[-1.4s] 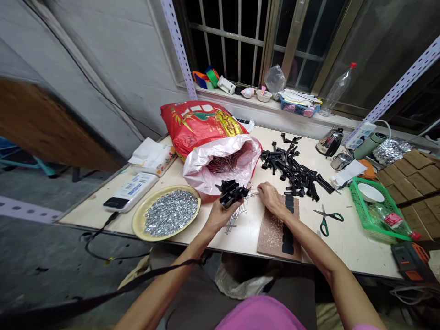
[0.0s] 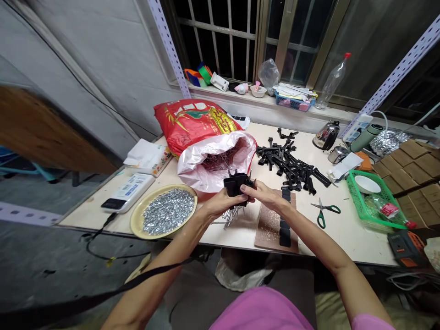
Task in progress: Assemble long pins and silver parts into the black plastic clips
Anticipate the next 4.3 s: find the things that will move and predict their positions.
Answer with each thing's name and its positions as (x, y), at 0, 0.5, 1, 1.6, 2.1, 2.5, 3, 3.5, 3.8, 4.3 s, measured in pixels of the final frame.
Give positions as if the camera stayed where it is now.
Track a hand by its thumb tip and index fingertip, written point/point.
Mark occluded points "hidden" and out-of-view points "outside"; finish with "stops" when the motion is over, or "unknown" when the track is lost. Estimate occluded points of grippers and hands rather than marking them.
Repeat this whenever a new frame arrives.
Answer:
bunch of black plastic clips: (239, 185) (227, 182) (239, 191) (245, 193) (251, 190) (253, 190) (220, 183) (225, 187) (222, 189) (228, 193)
long metal pin: hidden (239, 197) (256, 157) hidden hidden hidden hidden hidden hidden hidden
left hand: (251, 199)/(251, 190) (241, 189)/(236, 188) (242, 198)/(240, 195) (248, 202)/(248, 195) (259, 200)/(257, 198) (254, 194)/(252, 192) (238, 179)/(232, 189) (243, 186)/(235, 190) (236, 180)/(229, 188) (241, 184)/(233, 190)
right hand: (239, 188)/(243, 194) (242, 200)/(242, 204) (252, 167)/(255, 143) (245, 174)/(239, 169) (247, 192)/(243, 189) (244, 196)/(247, 183) (249, 184)/(251, 181) (249, 188)/(249, 183) (247, 190)/(248, 192) (247, 190)/(248, 188)

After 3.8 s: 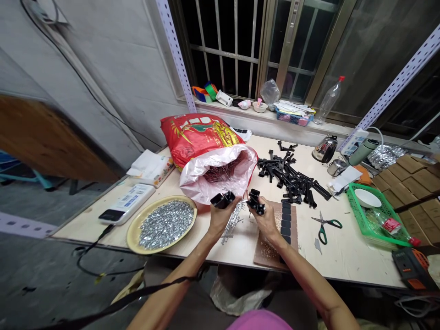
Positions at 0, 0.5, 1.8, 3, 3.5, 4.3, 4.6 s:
bunch of black plastic clips: (223, 200) (229, 204) (239, 196) (246, 199) stops
small bunch of black clips: (256, 202) (258, 201) (259, 204) (259, 213) hidden hidden hidden
left hand: (237, 192)/(230, 200) (242, 196)/(234, 201) (255, 200)/(247, 200) (260, 205)/(258, 202) (241, 195)/(235, 211) (232, 193)/(225, 207) (243, 197)/(239, 199)
right hand: (247, 202)/(248, 204) (248, 202)/(248, 200) (249, 202)/(249, 201) (249, 219)/(258, 191) (263, 213)/(264, 201) (257, 211)/(253, 207) (256, 210)/(251, 206)

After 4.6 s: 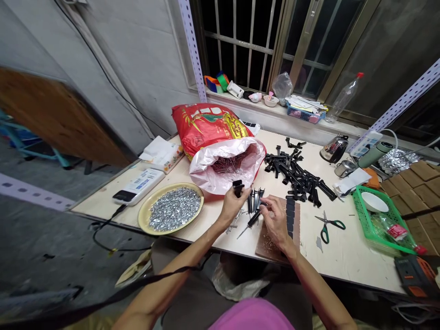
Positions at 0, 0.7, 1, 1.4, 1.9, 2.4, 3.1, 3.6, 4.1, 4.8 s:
black clip with pin: (265, 204) (248, 206) (241, 208) (230, 209) (219, 202) (201, 195) (217, 196) (223, 196) (227, 197) (234, 198)
right hand: (261, 205)/(257, 200) (237, 228)/(227, 228) (227, 237)/(218, 234) (232, 214)/(223, 210) (212, 203)/(207, 204) (203, 199)/(193, 195) (217, 196)/(216, 197) (222, 196)/(226, 200) (228, 197)/(228, 201) (232, 200)/(233, 201)

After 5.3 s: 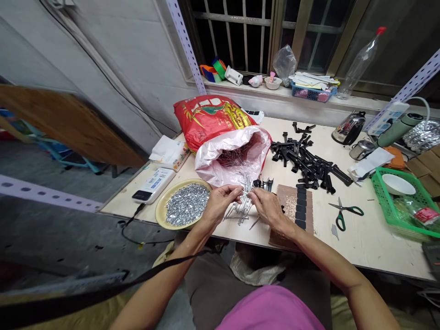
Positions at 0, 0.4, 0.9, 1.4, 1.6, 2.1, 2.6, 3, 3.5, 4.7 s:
black clip with pin: (250, 193) (302, 202) (306, 212) (301, 236) (306, 212) (308, 210) hidden hidden hidden hidden
black clip with pin: (270, 203) (270, 203) (270, 203) (270, 203) (270, 203) (270, 203) (270, 203) (270, 203) (251, 201) (265, 203)
left hand: (244, 190)/(242, 190) (272, 203)/(272, 191) (282, 243)/(289, 219) (283, 246)/(289, 219) (284, 246)/(290, 219) (283, 240)/(288, 217) (238, 207)/(241, 201) (192, 200)/(195, 199) (194, 192)/(193, 197) (265, 204)/(258, 200)
right hand: (249, 194)/(249, 199) (297, 200)/(295, 202) (307, 216)/(304, 223) (304, 218)/(301, 224) (307, 210)/(304, 215) (307, 211)/(307, 216) (270, 254)/(266, 265) (260, 223)/(252, 224) (251, 205)/(241, 205) (265, 206)/(258, 202)

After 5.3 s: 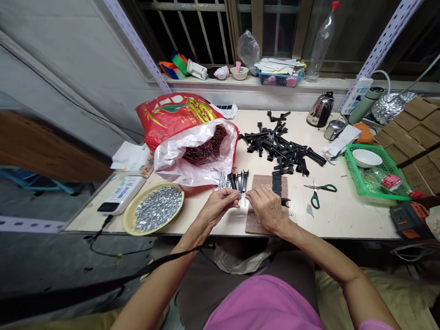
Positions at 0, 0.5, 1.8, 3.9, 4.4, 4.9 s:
black clip with pin: (247, 195) (253, 198) (286, 182) hidden hidden hidden
left hand: (241, 193)/(237, 196) (249, 197)/(243, 199) (262, 204)/(260, 192) (201, 210)/(202, 196) (161, 197)/(168, 196) (164, 193)/(169, 195)
right hand: (246, 195)/(247, 197) (250, 198)/(252, 199) (283, 184)/(281, 185) unknown

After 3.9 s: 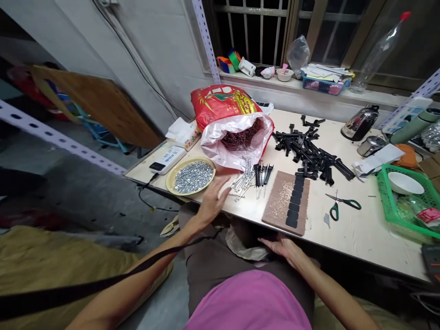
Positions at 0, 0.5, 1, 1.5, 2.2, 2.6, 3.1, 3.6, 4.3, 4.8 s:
black clip with pin: hidden hidden hidden (251, 163) (232, 171) (235, 172) (247, 177) (261, 185) (264, 189) (262, 195)
left hand: (229, 190)/(231, 178) (197, 171)/(200, 172) (199, 169)/(201, 172) (197, 168)/(201, 171) (202, 163)/(201, 167) (225, 170)/(226, 171) (238, 173)/(236, 173) (255, 180)/(251, 179) (262, 186)/(257, 185) unknown

